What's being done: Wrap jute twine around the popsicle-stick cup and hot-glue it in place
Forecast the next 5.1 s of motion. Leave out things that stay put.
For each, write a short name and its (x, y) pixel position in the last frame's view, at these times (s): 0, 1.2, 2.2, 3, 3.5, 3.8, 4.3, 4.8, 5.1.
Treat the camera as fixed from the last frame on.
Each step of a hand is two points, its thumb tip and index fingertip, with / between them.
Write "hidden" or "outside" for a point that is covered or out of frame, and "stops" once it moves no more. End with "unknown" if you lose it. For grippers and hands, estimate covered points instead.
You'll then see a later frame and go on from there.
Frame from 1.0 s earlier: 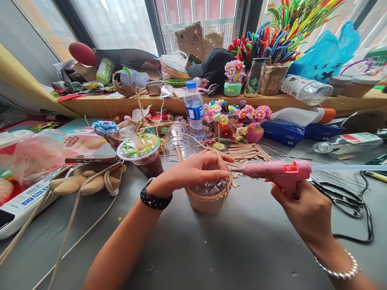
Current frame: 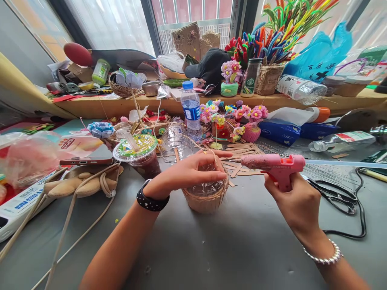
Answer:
pink hot glue gun: (278, 166) hidden (282, 198) stops
popsicle-stick covered plastic cup: (205, 194) (203, 192) (207, 188) stops
jute twine: (223, 168) (219, 164) (229, 185) (229, 184) (228, 186) stops
left hand: (228, 177)/(227, 182) (220, 155)/(225, 162) (224, 218)/(216, 161) (208, 203)/(211, 163) (196, 200)/(218, 160) (198, 207)/(216, 159) (211, 195)/(216, 164) stops

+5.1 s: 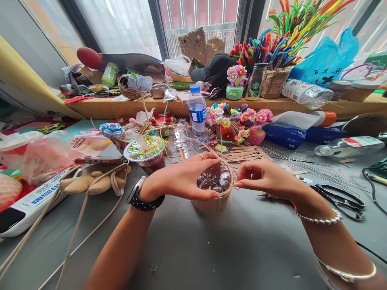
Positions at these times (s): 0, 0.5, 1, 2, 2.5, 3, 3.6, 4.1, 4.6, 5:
jute twine: (232, 187) (233, 185) (233, 183) (233, 184) (233, 182) (235, 179) (233, 180) (233, 179) (229, 175) (229, 172)
left hand: (217, 196)/(224, 165) (217, 197)/(223, 165) (218, 197)/(223, 164) (220, 198)/(223, 165) (222, 201)/(223, 164) (229, 201)/(224, 158) (208, 206)/(226, 165) (231, 196)/(234, 168) (224, 197)/(234, 175) (224, 198)/(234, 171)
right hand: (237, 187)/(242, 186) (238, 184)/(242, 184) (237, 184)/(241, 183) (236, 183)/(241, 184) (237, 181)/(241, 182) (238, 177)/(242, 181) (237, 174)/(243, 178) (234, 173)/(240, 178) (229, 175)/(236, 179) (229, 170)/(234, 173)

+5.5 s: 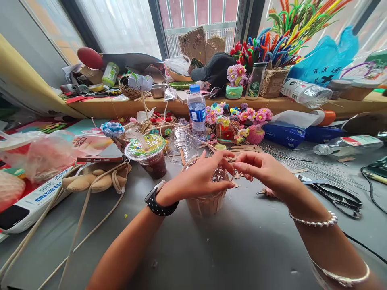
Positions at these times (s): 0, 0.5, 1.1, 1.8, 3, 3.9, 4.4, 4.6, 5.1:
pink hot glue gun: (273, 193) (273, 193) (294, 193) (281, 173) (271, 183) (275, 181) (275, 180) stops
jute twine: (231, 167) (225, 168) (227, 173) (222, 171) (222, 174) stops
left hand: (235, 186)/(240, 159) (230, 185)/(242, 170) (232, 182)/(235, 183) (221, 183)/(223, 182) stops
right hand: (233, 165)/(236, 170) (264, 175)/(264, 180) (292, 192)/(307, 203) (276, 185)/(287, 185) (267, 193)/(278, 198) (271, 190)/(284, 199) (272, 190)/(284, 196) stops

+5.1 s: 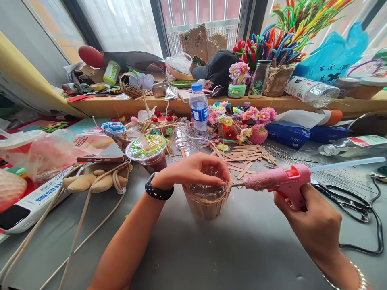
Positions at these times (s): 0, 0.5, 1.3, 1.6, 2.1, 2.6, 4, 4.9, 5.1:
pink hot glue gun: (284, 180) (286, 178) (282, 178) (281, 177) (298, 170) (291, 184) (297, 200) stops
popsicle-stick covered plastic cup: (207, 197) (207, 196) (207, 196) (207, 196) (207, 197) (207, 199) (214, 191) stops
jute twine: (229, 176) (229, 176) (229, 176) (229, 176) (229, 177) (231, 176) (238, 189) (235, 184) (235, 184)
left hand: (226, 184)/(228, 183) (226, 185)/(229, 183) (226, 184)/(229, 183) (226, 184)/(229, 184) (228, 185)/(233, 183) (232, 181)/(240, 179) (209, 214)/(222, 165) (202, 207)/(224, 165) (202, 207)/(225, 164)
right hand: (280, 191)/(290, 200) (283, 190)/(291, 198) (280, 189)/(292, 202) (278, 189)/(290, 199) (290, 179)/(309, 191) (284, 190)/(299, 197) (248, 186)/(255, 187) (241, 184)/(246, 184) (239, 183)/(244, 184)

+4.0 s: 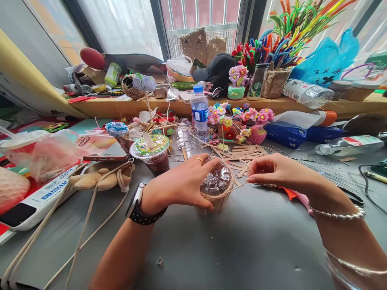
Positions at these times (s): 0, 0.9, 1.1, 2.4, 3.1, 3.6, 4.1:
left hand: (211, 209)/(223, 163) (204, 202)/(225, 162) (205, 202)/(225, 162) (225, 210)/(226, 162) (220, 206)/(236, 168) (228, 202)/(236, 171) (225, 200)/(235, 170)
right hand: (248, 181)/(254, 182) (241, 180)/(245, 181) (240, 179)/(244, 180) (245, 176)/(248, 178) (246, 184)/(248, 185) stops

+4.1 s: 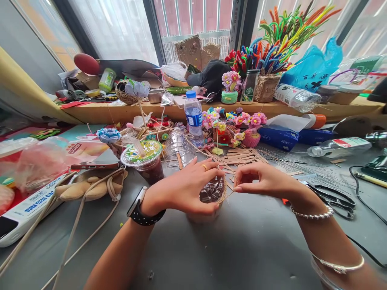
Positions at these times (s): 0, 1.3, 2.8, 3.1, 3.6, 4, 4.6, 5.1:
pink hot glue gun: (285, 201) (280, 186) (265, 185) (266, 185) (267, 184) (269, 183) (270, 182) (269, 180)
popsicle-stick covered plastic cup: (207, 197) (201, 202) stops
jute twine: (229, 195) (217, 172) stops
left hand: (217, 209)/(228, 177) (218, 184)/(226, 190) (213, 183)/(219, 190) stops
right hand: (236, 191)/(239, 191) (274, 193)/(292, 202) (261, 194)/(277, 207) (262, 194)/(277, 206) (262, 193)/(274, 201) (265, 192)/(280, 206) (265, 191)/(275, 200) (264, 189)/(276, 201)

